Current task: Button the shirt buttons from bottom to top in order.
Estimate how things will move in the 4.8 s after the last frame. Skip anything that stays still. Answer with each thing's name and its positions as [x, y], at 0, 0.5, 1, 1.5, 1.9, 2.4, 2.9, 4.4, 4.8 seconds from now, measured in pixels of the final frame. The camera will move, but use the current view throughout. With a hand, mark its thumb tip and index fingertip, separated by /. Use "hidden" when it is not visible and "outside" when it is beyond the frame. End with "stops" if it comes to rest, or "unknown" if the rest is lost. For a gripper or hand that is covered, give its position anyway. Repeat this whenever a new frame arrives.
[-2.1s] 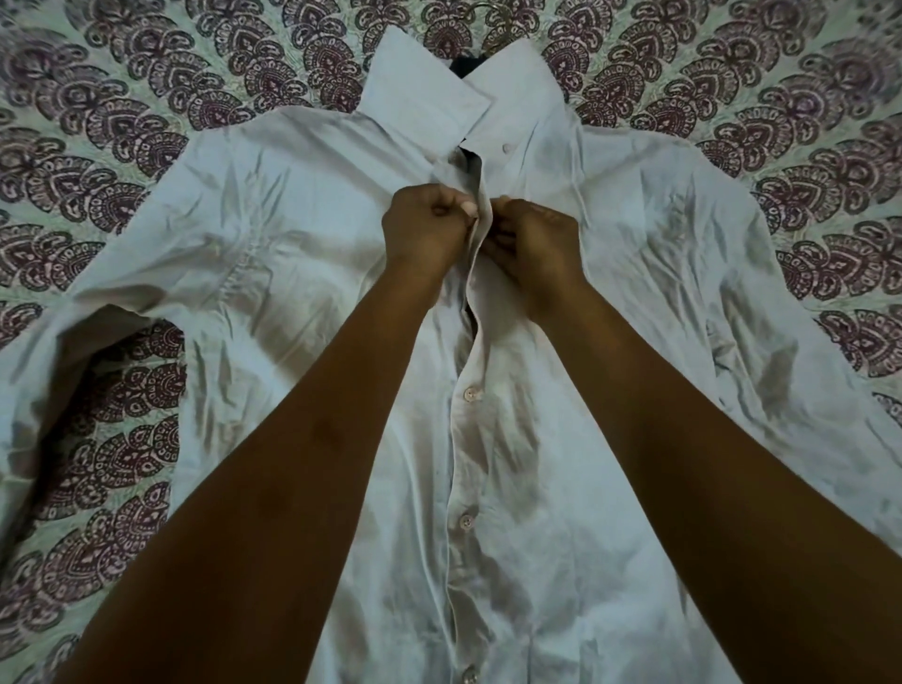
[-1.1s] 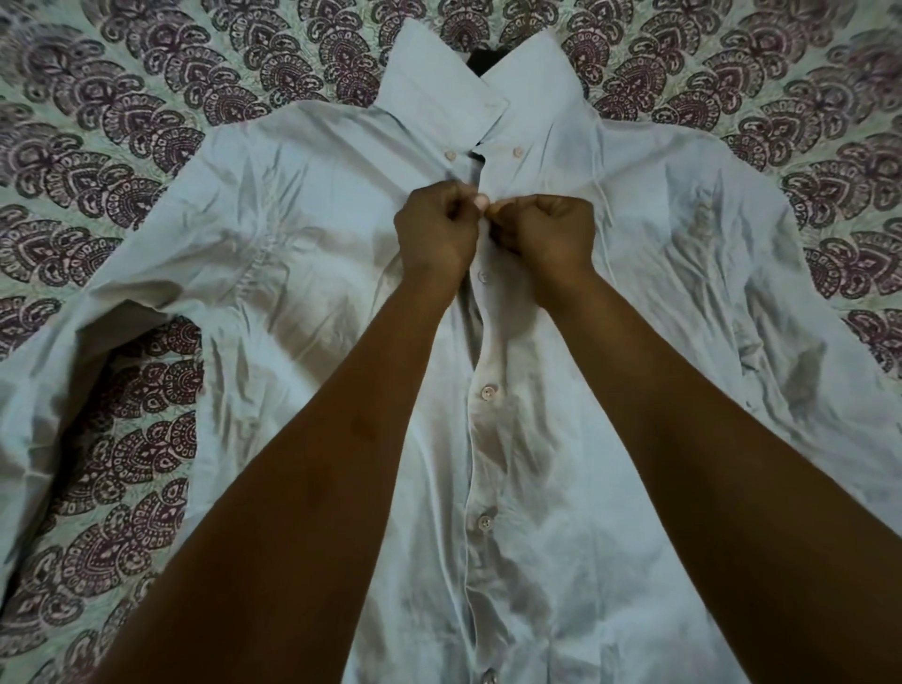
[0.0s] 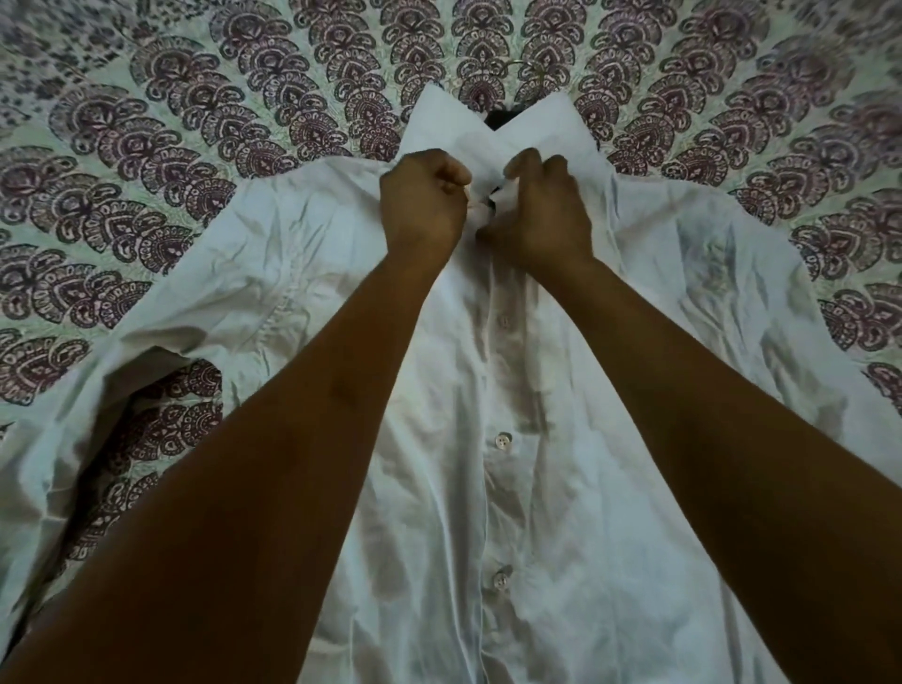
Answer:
left hand: [446, 194]/[466, 182] [492, 202]/[472, 191] [493, 178]/[468, 176] [507, 188]/[492, 196] [505, 207]/[497, 208] [498, 194]/[502, 201] [494, 204]/[500, 210] [481, 197]/[486, 212] [481, 197]/[484, 214]
right hand: [482, 223]/[513, 171] [523, 208]/[529, 231] [543, 192]/[547, 203] [505, 215]/[511, 213] [516, 215]/[499, 220] [514, 214]/[514, 215] [512, 209]/[513, 211] [496, 215]/[492, 220] [492, 213]/[491, 216]

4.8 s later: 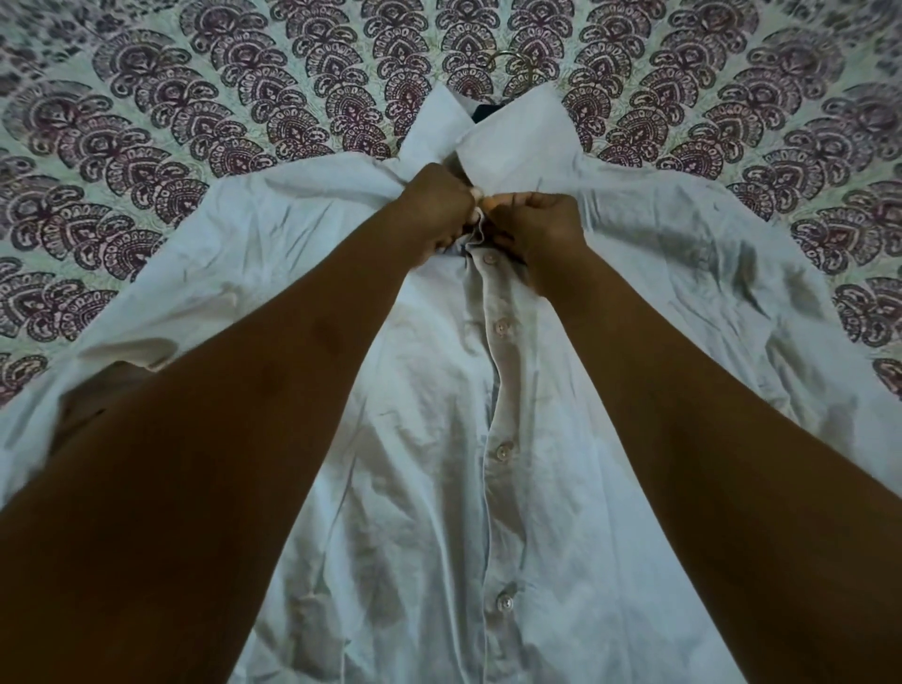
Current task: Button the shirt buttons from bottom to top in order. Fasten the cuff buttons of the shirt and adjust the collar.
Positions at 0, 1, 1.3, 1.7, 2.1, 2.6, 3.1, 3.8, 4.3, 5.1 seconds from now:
white long-sleeved button-up shirt: [496, 448] [481, 567] [481, 567] [481, 567] [499, 584] [532, 601] [531, 592] [525, 586] [515, 590] [511, 590]
left hand: [472, 194]/[476, 211] [587, 639]/[584, 577] outside outside outside outside outside outside outside outside
right hand: [484, 210]/[483, 214] [710, 683]/[707, 626] outside outside outside outside outside outside outside outside

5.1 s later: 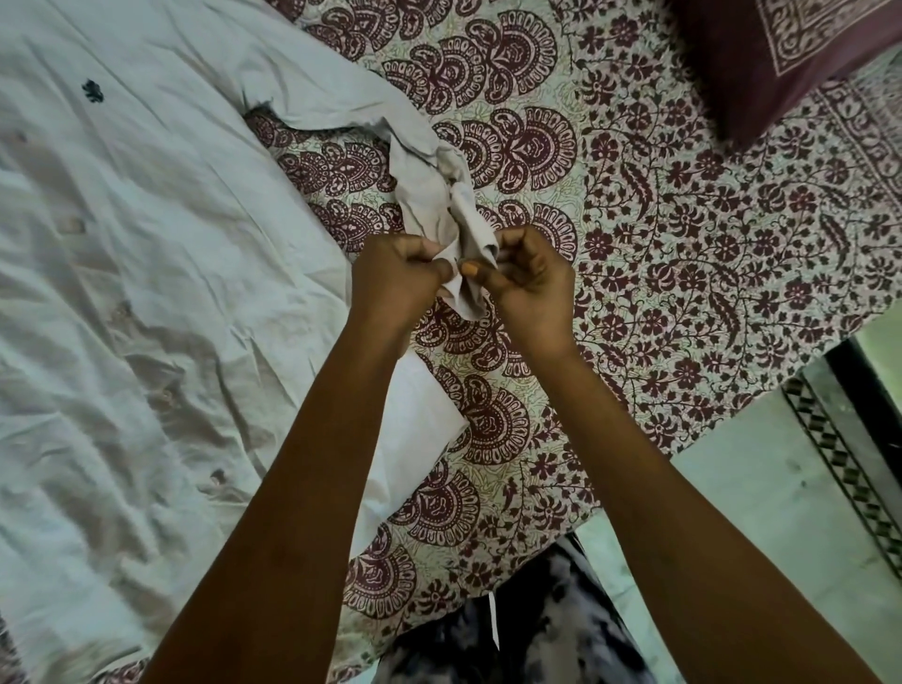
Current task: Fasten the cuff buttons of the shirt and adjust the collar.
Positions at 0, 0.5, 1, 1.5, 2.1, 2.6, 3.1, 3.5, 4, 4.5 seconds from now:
white long-sleeved button-up shirt: [127, 303] [125, 304] [124, 306] [124, 309] [126, 307] [127, 303] [131, 306] [122, 307] [113, 319] [113, 319]
left hand: [451, 268]/[450, 259] [446, 268]/[455, 263] [461, 267]/[453, 269] [456, 276]/[453, 280] [457, 273]/[476, 284] [477, 269]/[487, 277] [507, 256]/[518, 255] [454, 295]/[469, 292] [376, 424]/[347, 381] [87, 652]/[58, 597]
right hand: [465, 266]/[486, 246] [465, 267]/[477, 260] [476, 265]/[476, 275] [474, 279]/[472, 277] [478, 280]/[475, 263] [491, 283]/[493, 277] [510, 271]/[518, 252] [544, 343]/[531, 313] [444, 413]/[443, 361] [174, 599]/[174, 541]

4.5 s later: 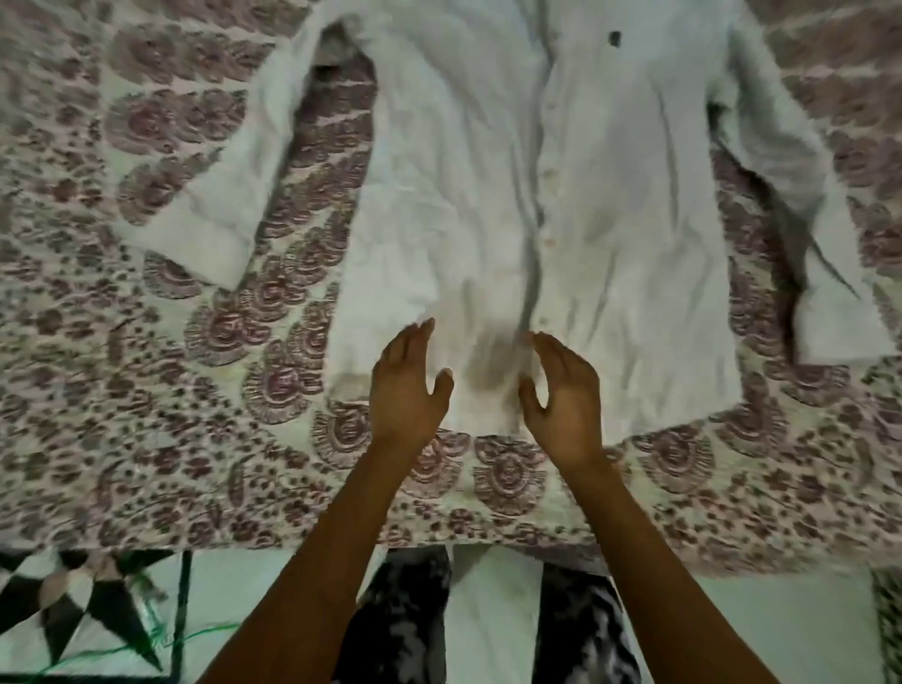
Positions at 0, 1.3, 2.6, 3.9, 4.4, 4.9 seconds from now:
white long-sleeved button-up shirt: [538, 183] [542, 170] [524, 185] [511, 203] [507, 203] [503, 205]
left hand: [447, 369]/[428, 324] [224, 230]/[223, 231] [287, 290]/[285, 291] [293, 276]/[297, 274] [296, 264]/[300, 270] [278, 267]/[282, 261]
right hand: [524, 374]/[530, 340] [306, 297]/[313, 271] [317, 286]/[319, 289] [297, 285]/[306, 286] [299, 283]/[299, 281] [289, 278]/[292, 283]

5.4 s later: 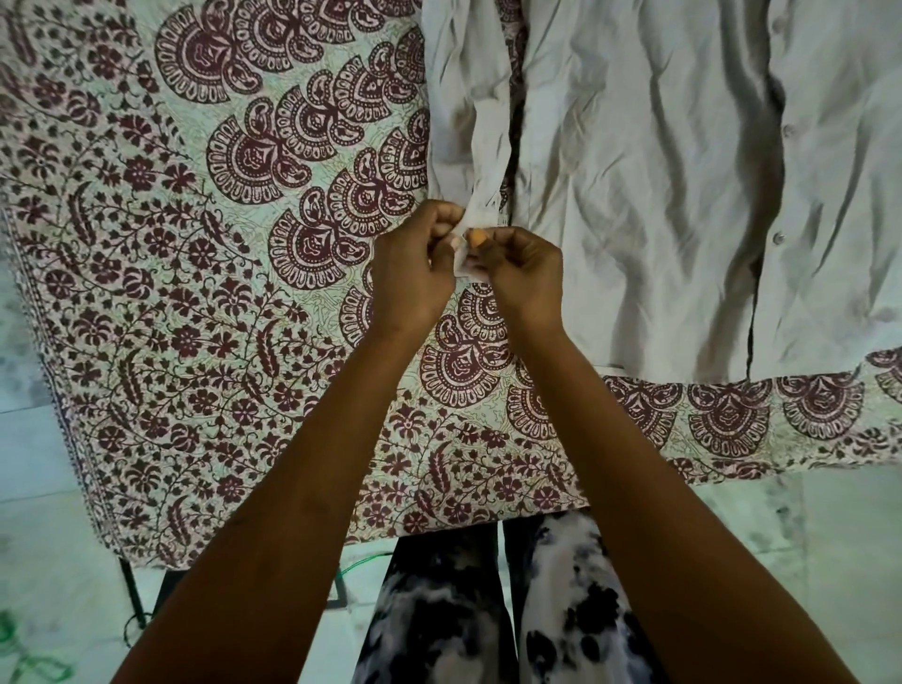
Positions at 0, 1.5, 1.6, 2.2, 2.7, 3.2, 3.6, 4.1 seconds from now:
white long-sleeved button-up shirt: [758, 92] [760, 82] [759, 78] [763, 10] [760, 26] [740, 48] stops
left hand: [450, 234]/[455, 215] [452, 252]/[444, 214] [443, 247]/[452, 226] [363, 241]/[357, 239] [323, 257]/[314, 244] [514, 143]/[473, 117] outside outside
right hand: [472, 237]/[468, 243] [486, 219]/[462, 235] [486, 221]/[451, 232] [407, 215]/[396, 246] [416, 231]/[431, 229] [609, 123]/[635, 86] outside outside

